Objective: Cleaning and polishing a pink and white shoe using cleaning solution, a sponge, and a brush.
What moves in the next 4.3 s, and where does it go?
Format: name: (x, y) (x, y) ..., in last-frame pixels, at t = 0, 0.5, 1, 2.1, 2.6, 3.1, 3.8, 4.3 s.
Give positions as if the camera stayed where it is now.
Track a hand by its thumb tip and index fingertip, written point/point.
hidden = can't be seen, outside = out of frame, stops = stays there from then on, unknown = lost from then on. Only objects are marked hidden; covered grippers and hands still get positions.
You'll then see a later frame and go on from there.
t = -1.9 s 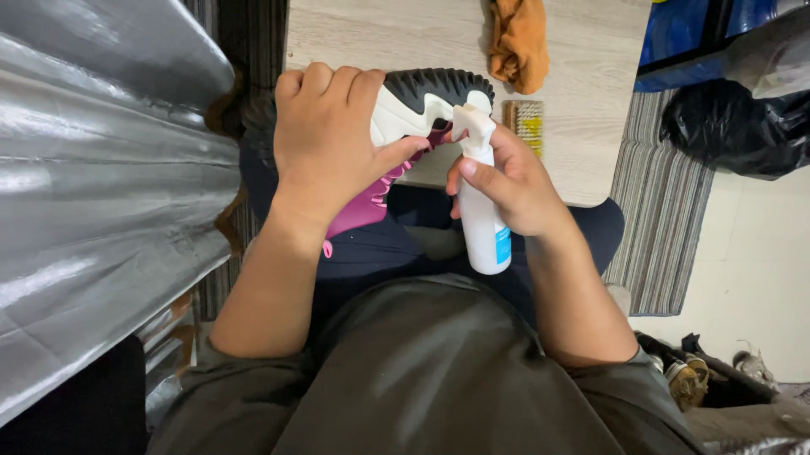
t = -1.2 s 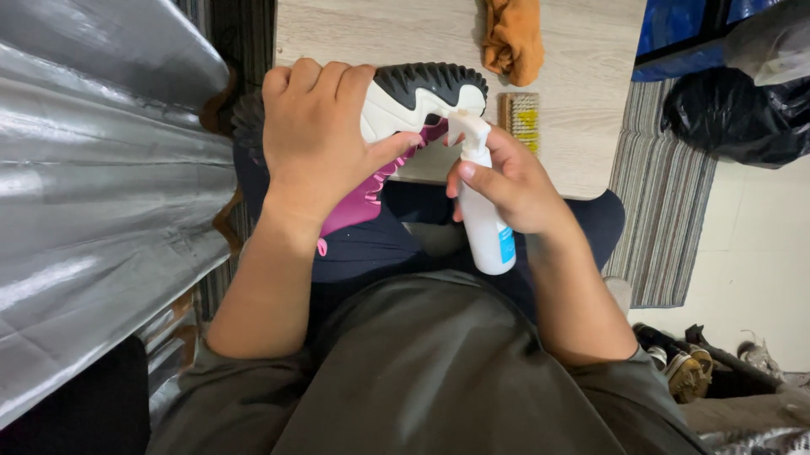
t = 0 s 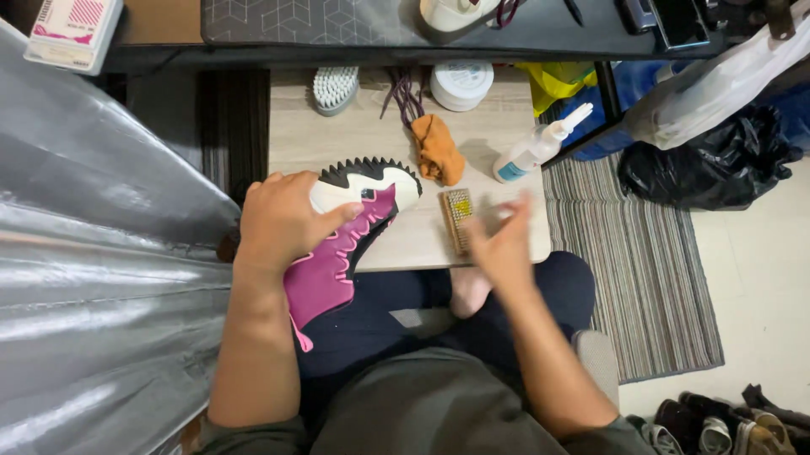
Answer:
pink and white shoe: (340, 233) (338, 229) (334, 233) (337, 254) (347, 254) stops
wooden scrub brush: (459, 220) (467, 205) (409, 190) (390, 185) (393, 204) (408, 196) (402, 191) (402, 218)
left hand: (360, 210)/(317, 185) (359, 203)/(316, 193) (361, 202)/(318, 193) (378, 227)/(331, 204) (378, 233)/(338, 195) (379, 235)/(341, 195) stops
right hand: (464, 222)/(524, 193) (475, 214)/(460, 200) (410, 202)/(423, 163) (390, 209)/(380, 174) (389, 223)/(383, 205) (408, 213)/(400, 204) (407, 210)/(389, 175) (409, 233)/(384, 207)

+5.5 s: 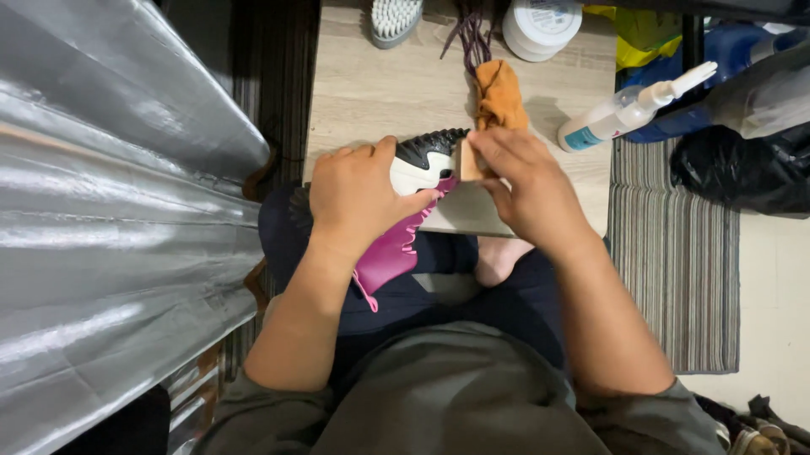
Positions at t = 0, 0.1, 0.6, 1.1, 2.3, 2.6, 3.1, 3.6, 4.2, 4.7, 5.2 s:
wooden scrub brush: (483, 158) (466, 147) (439, 151) (434, 163) (469, 147) (452, 167) (450, 171) (448, 168) (453, 169) (448, 168) (446, 159)
right hand: (478, 182)/(468, 138) (462, 170)/(460, 128) (429, 171)/(430, 129) (419, 181)/(421, 142) (447, 168)/(451, 137) (433, 191)/(433, 163) (430, 193)/(430, 167) (430, 191)/(428, 164) (434, 192)/(435, 166) (429, 192)/(428, 168) (432, 183)/(428, 160)

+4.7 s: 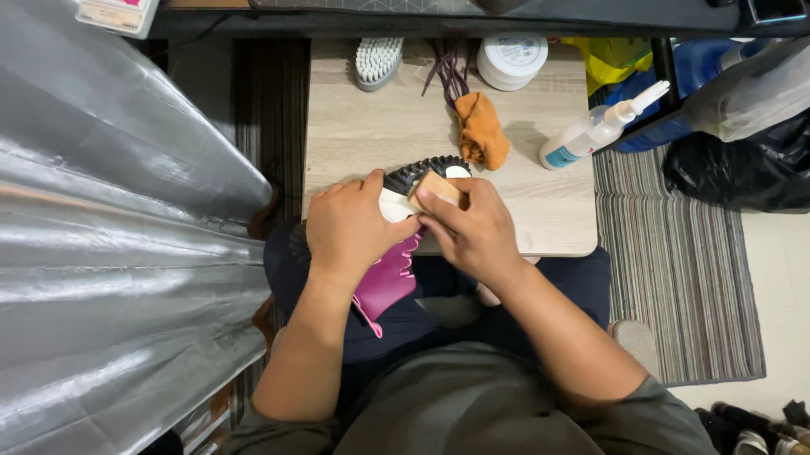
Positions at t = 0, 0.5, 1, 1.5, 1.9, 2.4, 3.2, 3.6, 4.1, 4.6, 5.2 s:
wooden scrub brush: (437, 193) (435, 185) (437, 183) (423, 177) (461, 182) (473, 183) (465, 185) (442, 196) (438, 181) (425, 188) (429, 196)
right hand: (422, 218)/(418, 195) (424, 209)/(418, 188) (424, 210)/(419, 185) (412, 200)/(404, 186) (447, 204)/(441, 190) (463, 200)/(454, 192) (453, 204)/(446, 195) (437, 213)/(424, 214) (432, 200)/(422, 195) (417, 208)/(405, 200) (421, 214)/(412, 207)

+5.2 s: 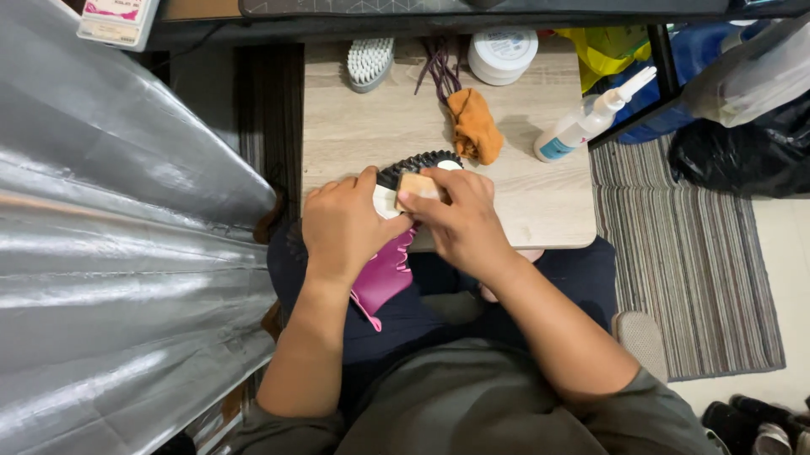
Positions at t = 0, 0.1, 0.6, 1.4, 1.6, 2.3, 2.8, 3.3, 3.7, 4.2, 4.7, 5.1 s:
wooden scrub brush: (421, 192) (435, 195) (415, 180) (445, 187) (461, 186) (457, 182) (421, 177) (458, 174) (427, 182) stops
right hand: (414, 211)/(405, 204) (427, 213)/(417, 205) (401, 205)/(397, 183) (429, 208)/(427, 185) (446, 205)/(446, 182) (442, 201)/(441, 178) (405, 202)/(402, 179) (441, 195)/(442, 170) (411, 204)/(410, 180) stops

